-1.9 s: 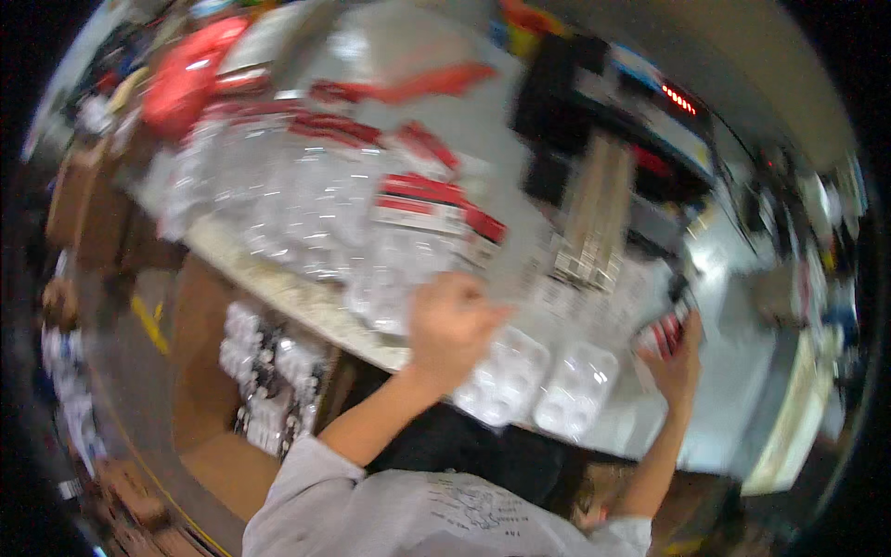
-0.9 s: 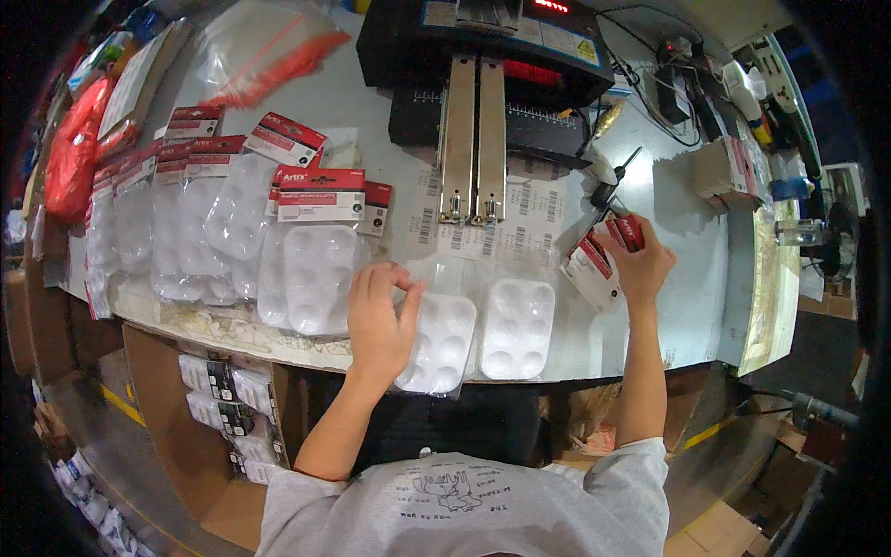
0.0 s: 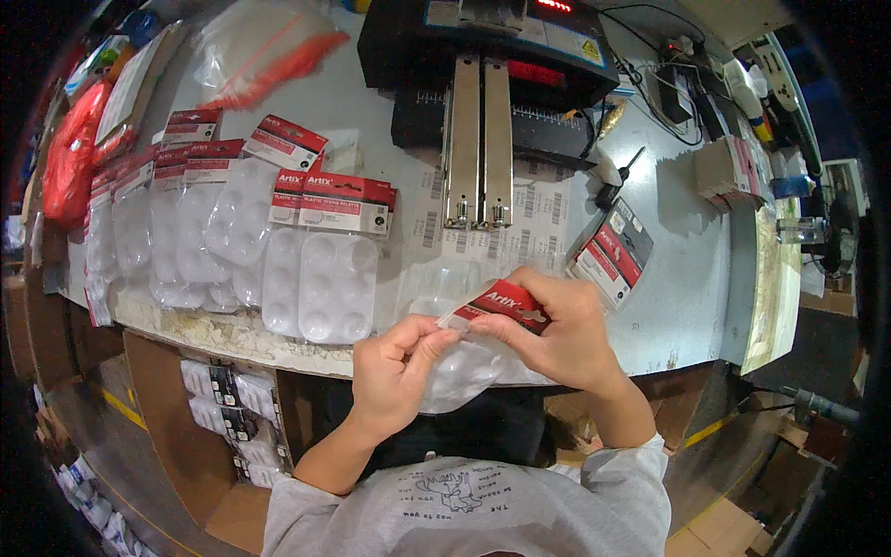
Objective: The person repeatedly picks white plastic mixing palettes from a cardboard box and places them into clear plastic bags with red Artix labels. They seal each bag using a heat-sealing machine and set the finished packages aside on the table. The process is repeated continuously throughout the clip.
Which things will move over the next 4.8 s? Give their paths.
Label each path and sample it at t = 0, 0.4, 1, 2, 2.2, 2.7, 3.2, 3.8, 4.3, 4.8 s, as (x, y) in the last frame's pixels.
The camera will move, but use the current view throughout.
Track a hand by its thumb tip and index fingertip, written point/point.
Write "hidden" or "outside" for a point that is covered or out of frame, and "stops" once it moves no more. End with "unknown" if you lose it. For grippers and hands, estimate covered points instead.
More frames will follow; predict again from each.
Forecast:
bagged white palette: (462, 369) (438, 361) (445, 355) (458, 297) (383, 308) (327, 282) stops
red Artix header card: (498, 308) (454, 284) (453, 280) (452, 206) (370, 207) (304, 195) stops
bagged white palette: (526, 339) (526, 339) (526, 339) (526, 339) (526, 339) (526, 339) (494, 381) (461, 364) (448, 338) (437, 310)
red Artix header card: (613, 255) (613, 255) (613, 255) (613, 255) (613, 255) (607, 256) (536, 307) (489, 293) (458, 255) (449, 225)
left hand: (447, 332)/(453, 328) (398, 305)/(408, 312) (388, 304)/(405, 310) (405, 235)/(410, 251) (332, 227)/(330, 229) (498, 290)/(483, 287) (479, 339)/(487, 337) (431, 313)/(433, 316) (407, 271)/(414, 282) (379, 238)/(379, 238)
right hand: (477, 326)/(499, 302) (509, 311)/(512, 301) (509, 316)/(500, 323) (511, 239)/(504, 253) (604, 229)/(592, 242) (588, 271)/(627, 221) (523, 321)/(553, 294) (529, 302)/(535, 294) (506, 286)/(500, 297) (524, 245)/(532, 232)

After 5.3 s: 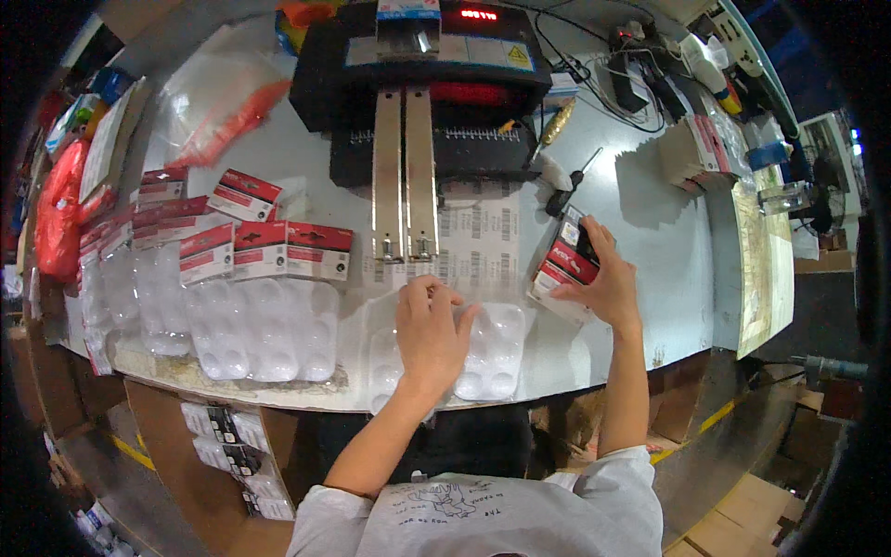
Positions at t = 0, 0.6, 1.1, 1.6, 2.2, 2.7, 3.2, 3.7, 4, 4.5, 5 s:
bagged white palette: (489, 351) (449, 412) (436, 407) (411, 386) (400, 337) (233, 331) stops
red Artix header card: (568, 265) (488, 332) (457, 346) (414, 308) (395, 248) (210, 253) stops
bagged white palette: hidden hidden hidden (475, 365) (475, 365) (475, 365) (458, 390) (431, 401) (431, 401) (434, 415) (406, 394)
red Artix header card: hidden (566, 267) (566, 267) (566, 267) (566, 267) (566, 267) (567, 271) (561, 271) (557, 306) (446, 355) (408, 315)
left hand: (464, 312)/(447, 306) (432, 365)/(445, 361) (418, 365)/(421, 369) (365, 335)/(381, 344) (346, 280)/(348, 277) (456, 315)/(433, 300) (438, 338)/(436, 331) (408, 346)/(424, 341) (419, 354)/(434, 341) (414, 369)/(420, 369) (354, 342)/(368, 341)
right hand: (552, 295)/(589, 220) (493, 343)/(507, 306) (458, 359)/(470, 332) (472, 338)/(468, 343) (484, 256)/(477, 273) (554, 303)/(595, 222) (554, 315)/(577, 256) (546, 311)/(575, 237) (540, 322)/(563, 279) (443, 365)/(465, 334) (466, 347)/(465, 349)

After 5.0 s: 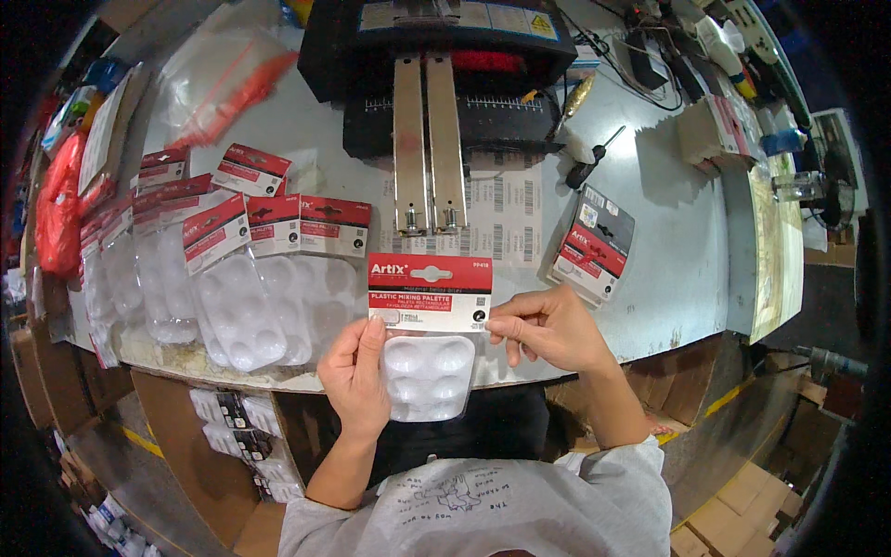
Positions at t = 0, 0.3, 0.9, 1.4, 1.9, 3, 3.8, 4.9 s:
bagged white palette: (427, 376) (427, 376) (425, 315) (243, 311) hidden hidden hidden hidden
red Artix header card: (430, 292) (427, 289) (414, 219) (215, 226) stops
bagged white palette: (421, 379) (421, 379) (421, 379) (431, 360) (441, 386) (448, 387) (457, 398) (424, 350)
red Artix header card: (593, 246) (593, 246) (593, 246) (586, 241) (585, 245) (593, 249) (485, 329) (421, 264)
left hand: (372, 322)/(386, 321) (371, 317)/(386, 323) (367, 254)/(375, 263) (402, 305)/(385, 300) (413, 333)/(427, 322) (422, 330)/(442, 319) (426, 351)/(429, 347) (372, 285)/(381, 302)
right hand: (490, 325)/(488, 327) (491, 315)/(483, 322) (483, 239)/(475, 243) (569, 277)/(600, 202) (571, 270)/(597, 210) (592, 240)/(606, 219) (498, 324)/(504, 300) (475, 289)/(470, 305)

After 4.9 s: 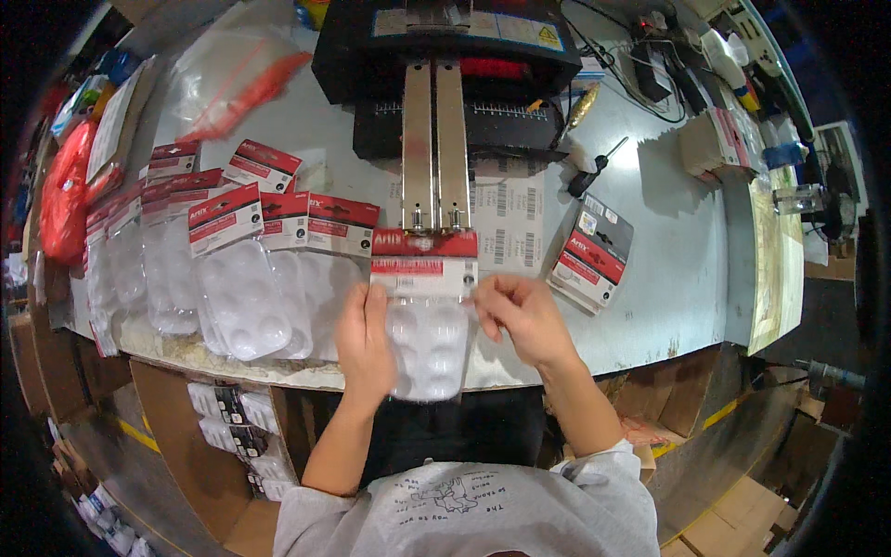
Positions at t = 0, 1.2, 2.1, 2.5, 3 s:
bagged white palette: (425, 348) (261, 274) hidden hidden hidden
red Artix header card: (425, 263) (226, 208) hidden hidden hidden
left hand: (376, 284)/(384, 301) (264, 268)/(208, 231) unknown
right hand: (477, 291)/(471, 307) (307, 264)/(326, 254) (563, 474)/(578, 475) (563, 457)/(583, 457) (580, 461)/(602, 466)

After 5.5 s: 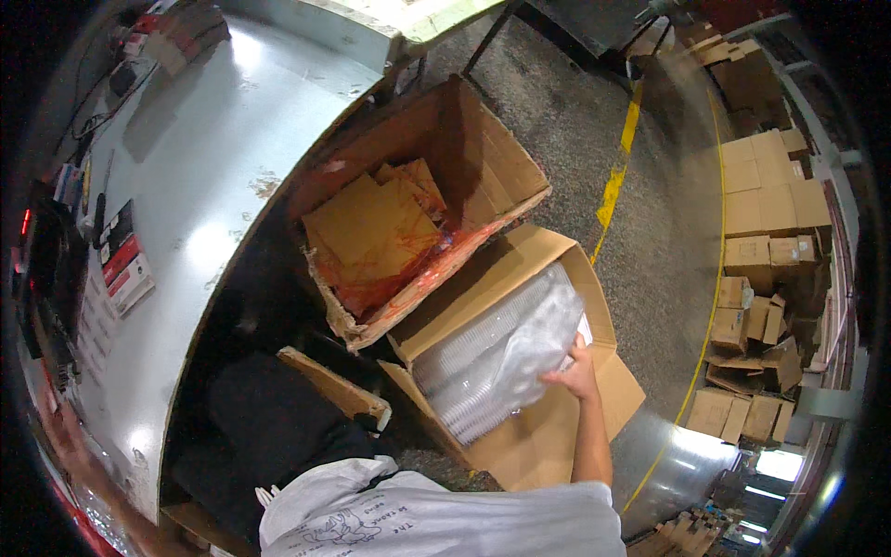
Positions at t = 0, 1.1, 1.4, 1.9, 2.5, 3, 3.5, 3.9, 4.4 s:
stack of bagged white palettes: (546, 334) (147, 415) (146, 417) (129, 413) (127, 424) (120, 405) (120, 424) stops
small batch of bagged white palettes: hidden hidden hidden hidden hidden hidden (577, 321) (574, 315) (585, 301)
left hand: (63, 413)/(46, 390) (157, 469)/(156, 418) (160, 466)/(153, 420) (157, 463)/(142, 409) (137, 464)/(132, 442) (135, 456)/(136, 446) (110, 468)/(96, 468) (98, 503)/(103, 506) (98, 461)/(107, 455)
right hand: (538, 380)/(550, 345) (149, 408)/(118, 394) (147, 403)/(93, 342) (151, 394)/(102, 331) (131, 383)/(117, 312) (167, 363)/(161, 321) (557, 299)/(568, 296) (555, 278)/(563, 275) (547, 275)/(554, 271)

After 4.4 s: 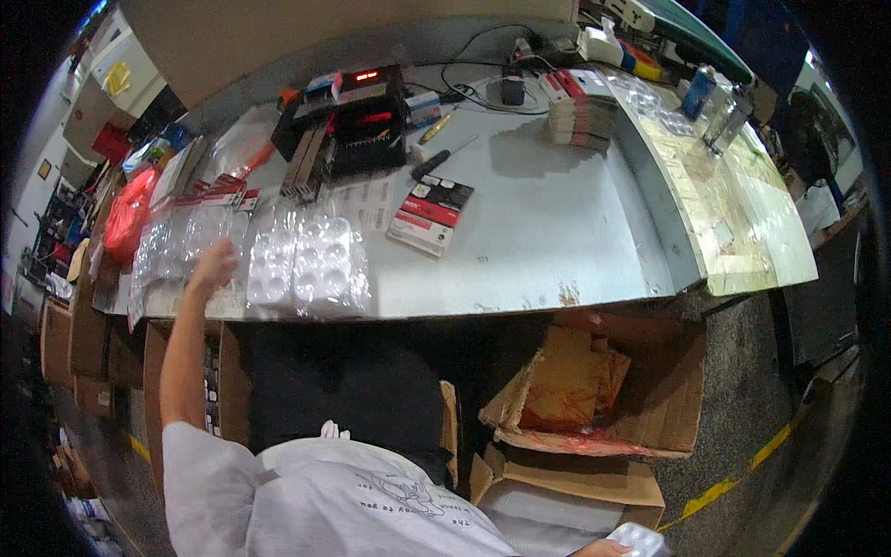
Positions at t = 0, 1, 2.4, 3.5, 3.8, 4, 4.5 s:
small batch of bagged white palettes: (633, 542) (266, 215) stops
bagged white palette: hidden (278, 285) (278, 282) (305, 270) (309, 266) (312, 265) (239, 253)
red Artix header card: (430, 214) (444, 222) (289, 212) (312, 215) (315, 211) (317, 211) (239, 213)
left hand: (227, 239)/(233, 246) (260, 258)/(254, 257) (276, 247)/(284, 256) (290, 233)/(292, 252) (293, 228)/(295, 248) (295, 228)/(298, 248) (230, 241)/(220, 234)
right hand: (623, 509)/(629, 511) (436, 252)/(464, 188) (282, 226)/(302, 223) (337, 218)/(334, 228) (341, 215)/(338, 225) (341, 211)/(339, 222) (441, 260)/(452, 194)

